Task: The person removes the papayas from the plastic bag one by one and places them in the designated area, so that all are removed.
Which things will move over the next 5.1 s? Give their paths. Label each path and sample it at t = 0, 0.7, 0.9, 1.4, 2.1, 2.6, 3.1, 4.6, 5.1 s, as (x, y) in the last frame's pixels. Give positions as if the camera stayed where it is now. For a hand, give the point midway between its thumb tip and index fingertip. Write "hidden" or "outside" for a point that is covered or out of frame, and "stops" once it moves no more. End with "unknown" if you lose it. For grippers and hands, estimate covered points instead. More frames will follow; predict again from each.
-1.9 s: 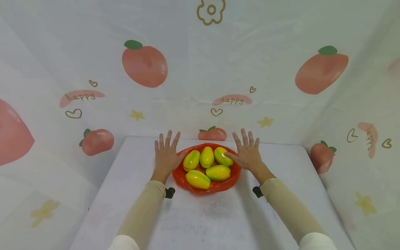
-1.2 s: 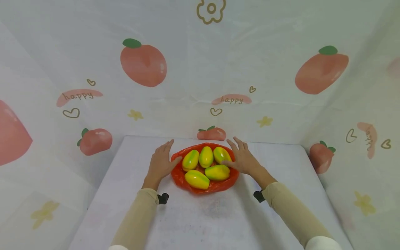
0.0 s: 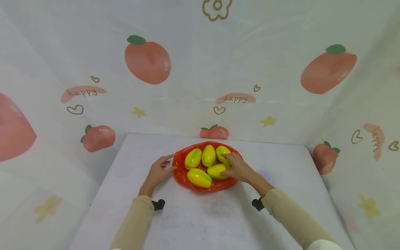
yellow-green papaya: (219, 172) (218, 171) (219, 172) (219, 173) (218, 172) (221, 167) (224, 161) (255, 151) (261, 152)
right hand: (219, 166) (217, 172) (217, 174) (217, 176) (217, 173) (219, 168) (224, 162) (256, 152) (261, 153)

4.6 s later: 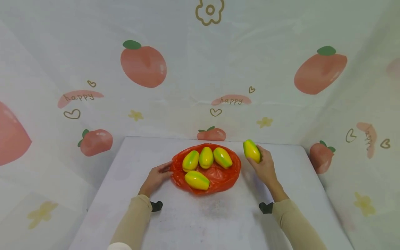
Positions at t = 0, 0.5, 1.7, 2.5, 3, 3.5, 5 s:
right hand: (252, 153) (258, 154) (260, 155) (257, 154) (255, 152) (248, 152) (219, 156)

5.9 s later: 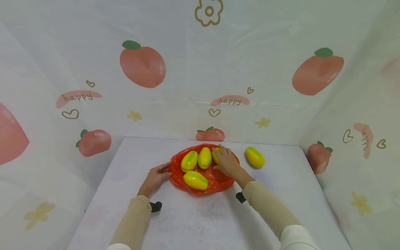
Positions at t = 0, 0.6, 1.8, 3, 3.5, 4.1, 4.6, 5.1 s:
yellow-green papaya: (219, 157) (219, 157) (219, 156) (225, 151) (235, 151) (247, 150) (259, 150) (272, 152)
right hand: (211, 159) (213, 162) (214, 160) (221, 152) (232, 151) (246, 150) (259, 151) (270, 153)

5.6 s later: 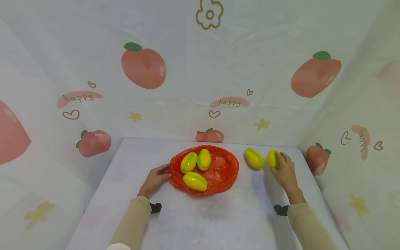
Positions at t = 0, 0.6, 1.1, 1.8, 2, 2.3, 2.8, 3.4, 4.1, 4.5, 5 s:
right hand: (275, 160) (273, 165) (273, 165) (272, 160) (270, 157) (264, 155) (251, 156) (238, 159) (221, 161) (212, 163) (206, 163)

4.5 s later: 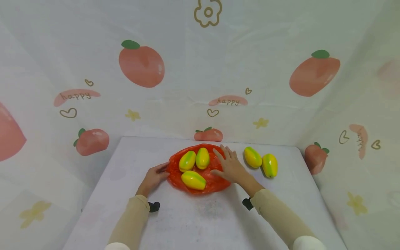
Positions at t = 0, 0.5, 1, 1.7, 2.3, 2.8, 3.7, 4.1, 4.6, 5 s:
yellow-green papaya: (202, 158) (202, 158) (202, 158) (202, 158) (202, 158) (203, 159) (203, 156) (209, 154) (217, 154) (223, 155)
right hand: (211, 162) (205, 162) (199, 161) (196, 161) (196, 162) (197, 163) (198, 161) (204, 160) (212, 160) (219, 160)

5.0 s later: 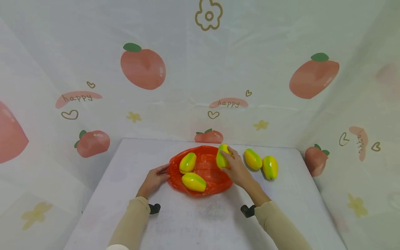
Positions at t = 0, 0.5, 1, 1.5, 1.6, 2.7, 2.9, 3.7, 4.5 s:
yellow-green papaya: (223, 157) (231, 160) (242, 163) (247, 169) (247, 170) (246, 175) (246, 175) (244, 175) hidden
right hand: (219, 161) (228, 165) (239, 167) (244, 173) (244, 174) (243, 178) (243, 177) (238, 168) (226, 169)

